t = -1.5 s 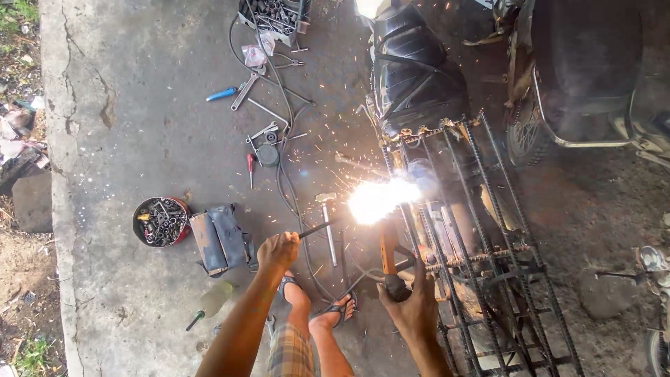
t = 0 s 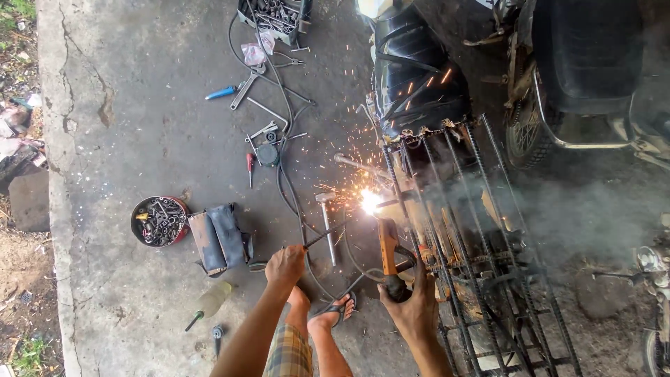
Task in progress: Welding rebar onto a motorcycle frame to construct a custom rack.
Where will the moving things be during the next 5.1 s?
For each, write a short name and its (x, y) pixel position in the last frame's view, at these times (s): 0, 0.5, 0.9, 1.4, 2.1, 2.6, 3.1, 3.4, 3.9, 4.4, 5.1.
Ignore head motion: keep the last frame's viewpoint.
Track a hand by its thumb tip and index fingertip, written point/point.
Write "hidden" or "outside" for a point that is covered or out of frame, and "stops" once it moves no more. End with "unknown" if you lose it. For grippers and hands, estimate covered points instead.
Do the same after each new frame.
short steel rebar rod: (328, 232) (331, 234) (337, 243) (343, 250) (349, 247) (346, 248) (343, 250) (340, 248) (338, 243) (343, 236) (343, 218)
orange welding electrode holder: (388, 256) (387, 253) (388, 254) (389, 258) (390, 258) (392, 259) (392, 260) (393, 259) (395, 262) (402, 263) (427, 271)
left hand: (305, 251)/(299, 254) (310, 257)/(303, 259) (316, 273)/(313, 275) (331, 290)/(327, 289) (329, 291)/(326, 288) (323, 288)/(322, 287) (317, 281)/(316, 283) (316, 271)/(310, 274) (316, 260)/(304, 262) (317, 257)/(307, 255) (314, 235)/(307, 234)
right hand: (380, 288)/(422, 256) (380, 287)/(421, 253) (381, 288)/(420, 251) (381, 288)/(422, 253) (383, 288)/(423, 257) (384, 289)/(424, 255) (386, 292)/(427, 257) (387, 293)/(428, 259) (388, 292)/(428, 260) (393, 296)/(436, 267) (410, 305)/(457, 284)

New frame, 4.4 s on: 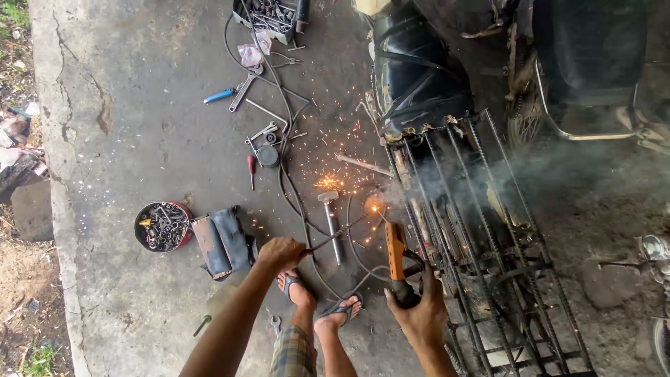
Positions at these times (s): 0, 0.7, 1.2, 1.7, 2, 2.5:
short steel rebar rod: (337, 234) (335, 217) (351, 242) (331, 225) (346, 238) (264, 235)
orange welding electrode holder: (396, 260) (421, 267) (433, 274) (433, 286) (433, 291) (434, 299)
left hand: (311, 256)/(302, 255) (307, 235)/(300, 234) (346, 288)/(335, 290) (310, 247)/(303, 255) (331, 274)/(325, 274) (261, 257)/(263, 263)
right hand: (388, 293)/(431, 263) (405, 303)/(452, 279) (415, 310)/(464, 288) (414, 322)/(465, 300) (414, 326)/(464, 305) (414, 335)/(462, 316)

